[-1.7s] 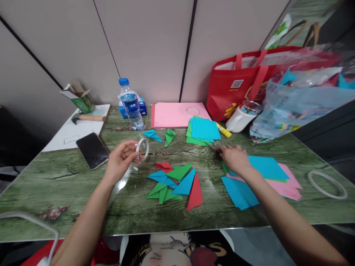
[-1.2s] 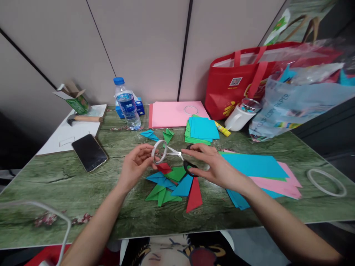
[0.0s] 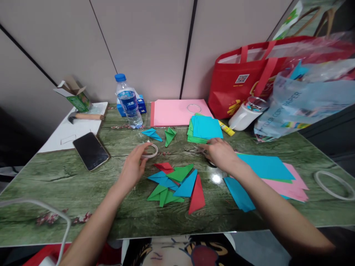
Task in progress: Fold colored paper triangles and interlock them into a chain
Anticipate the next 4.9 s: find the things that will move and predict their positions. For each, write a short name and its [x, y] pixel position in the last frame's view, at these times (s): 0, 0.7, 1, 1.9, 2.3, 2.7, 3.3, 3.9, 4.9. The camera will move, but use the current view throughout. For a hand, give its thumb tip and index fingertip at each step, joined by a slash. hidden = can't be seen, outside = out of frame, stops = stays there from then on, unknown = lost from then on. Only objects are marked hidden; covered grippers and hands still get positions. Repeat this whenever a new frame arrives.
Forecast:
white tape roll: [149, 151] [147, 142] stops
small piece of white tape: [171, 153] [172, 151] [167, 160] [166, 170] hidden hidden hidden hidden hidden
left hand: [148, 158]/[152, 145] [159, 164]/[159, 146] [160, 173]/[166, 172] [160, 176]/[166, 174] [160, 177]/[165, 175] [160, 177]/[164, 175] [157, 177]/[166, 174] [157, 177]/[165, 176] [158, 178]/[164, 177]
right hand: [205, 153]/[199, 149] [171, 154]/[174, 156] [167, 159]/[171, 165] [167, 168]/[169, 169] [168, 167]/[170, 165] [168, 170]/[166, 169] [166, 167]/[167, 169] [166, 169]/[167, 171] [165, 170]/[168, 169]

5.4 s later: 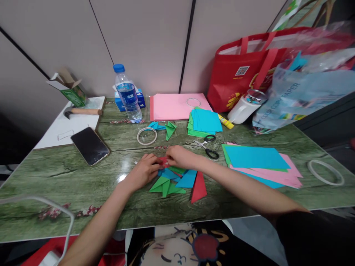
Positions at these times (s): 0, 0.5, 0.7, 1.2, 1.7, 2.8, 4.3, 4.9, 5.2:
chain of red, blue and green folded paper triangles: [176, 176] [176, 176] [176, 176] [177, 176] [177, 174] [175, 165] stops
left hand: [160, 170]/[164, 170] [159, 168]/[165, 168] [158, 167]/[164, 165] [162, 164]/[163, 166] [163, 163]/[165, 165] [163, 163]/[167, 159] [164, 162]/[167, 160] [166, 157]/[169, 157] [166, 157]/[168, 157]
right hand: [167, 161]/[168, 162] [170, 157]/[171, 159] [190, 150]/[191, 150] [211, 173]/[193, 167] [202, 183]/[186, 177] [186, 155]/[190, 150] [185, 152]/[190, 144] [184, 154]/[188, 142] [183, 154]/[187, 142]

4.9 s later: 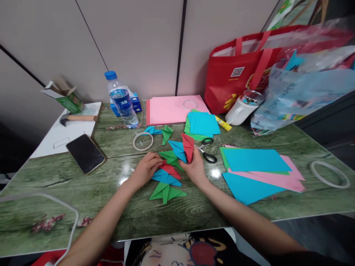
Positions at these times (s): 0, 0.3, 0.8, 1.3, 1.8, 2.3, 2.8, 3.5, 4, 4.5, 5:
chain of red, blue and green folded paper triangles: [171, 168] [171, 169] [170, 170] [170, 173] [171, 176] [171, 179] [171, 180] [170, 181] [171, 182] stops
left hand: [162, 164]/[165, 163] [162, 164]/[164, 163] [162, 161]/[164, 162] [163, 163]/[164, 165] [164, 165]/[165, 163] [166, 169]/[167, 161] [168, 170]/[165, 170] [168, 172]/[168, 173] [168, 175]/[165, 178] [164, 180]/[170, 175] [164, 174]/[166, 174]
right hand: [180, 160]/[185, 147] [179, 160]/[184, 147] [179, 162]/[185, 151] [179, 166]/[186, 157] [178, 170]/[189, 158] [180, 182]/[186, 173] [191, 187]/[181, 178] [181, 192]/[171, 179] [177, 196]/[170, 182] stops

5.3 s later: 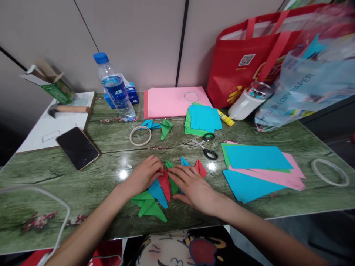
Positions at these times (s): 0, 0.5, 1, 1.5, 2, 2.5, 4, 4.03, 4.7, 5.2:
left hand: [163, 172]/[162, 175] [163, 173]/[164, 175] [159, 175]/[160, 180] [162, 179]/[161, 181] [162, 179]/[157, 181] [161, 180]/[155, 182] [164, 175]/[164, 170] stops
right hand: [173, 197]/[168, 174] [172, 199]/[168, 177] [171, 200]/[167, 178] [171, 200]/[164, 182] [171, 199]/[164, 182] [171, 200]/[165, 182] [174, 200]/[169, 182] stops

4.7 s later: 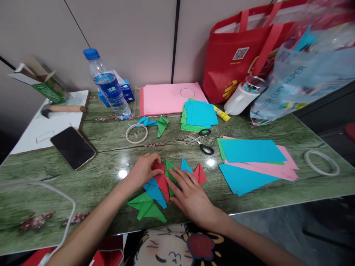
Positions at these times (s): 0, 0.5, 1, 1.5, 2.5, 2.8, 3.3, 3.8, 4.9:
chain of red, blue and green folded paper triangles: [165, 183] [165, 183] [166, 182] [167, 184] [167, 184] [168, 182] [168, 181] [168, 185] [170, 188]
left hand: [161, 172]/[159, 167] [161, 171]/[159, 165] [164, 171]/[161, 171] [161, 170]/[161, 170] [160, 174]/[160, 170] [161, 174]/[160, 170] [162, 173]/[158, 170] [164, 177]/[160, 172] [166, 179]/[163, 177]
right hand: [172, 196]/[166, 180] [171, 196]/[166, 179] [171, 195]/[166, 179] [170, 194]/[166, 178] [189, 170]/[190, 155] [200, 163]/[205, 152] [193, 173]/[193, 162] [188, 180]/[188, 168] [179, 182]/[186, 186]

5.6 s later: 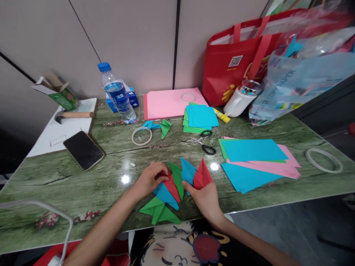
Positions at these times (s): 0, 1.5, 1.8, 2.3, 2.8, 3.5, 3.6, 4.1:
left hand: [169, 176]/[167, 178] [166, 179]/[171, 159] [165, 179]/[170, 160] [167, 179]/[170, 162] [171, 180]/[161, 175] [171, 182]/[169, 183] [171, 182]/[170, 184] [169, 178]/[171, 179]
right hand: [184, 180]/[189, 185] [183, 182]/[185, 180] [182, 184]/[184, 174] [182, 182]/[186, 173] [183, 182]/[186, 181] [183, 183]/[186, 174] [183, 183]/[186, 174] [184, 184]/[194, 192]

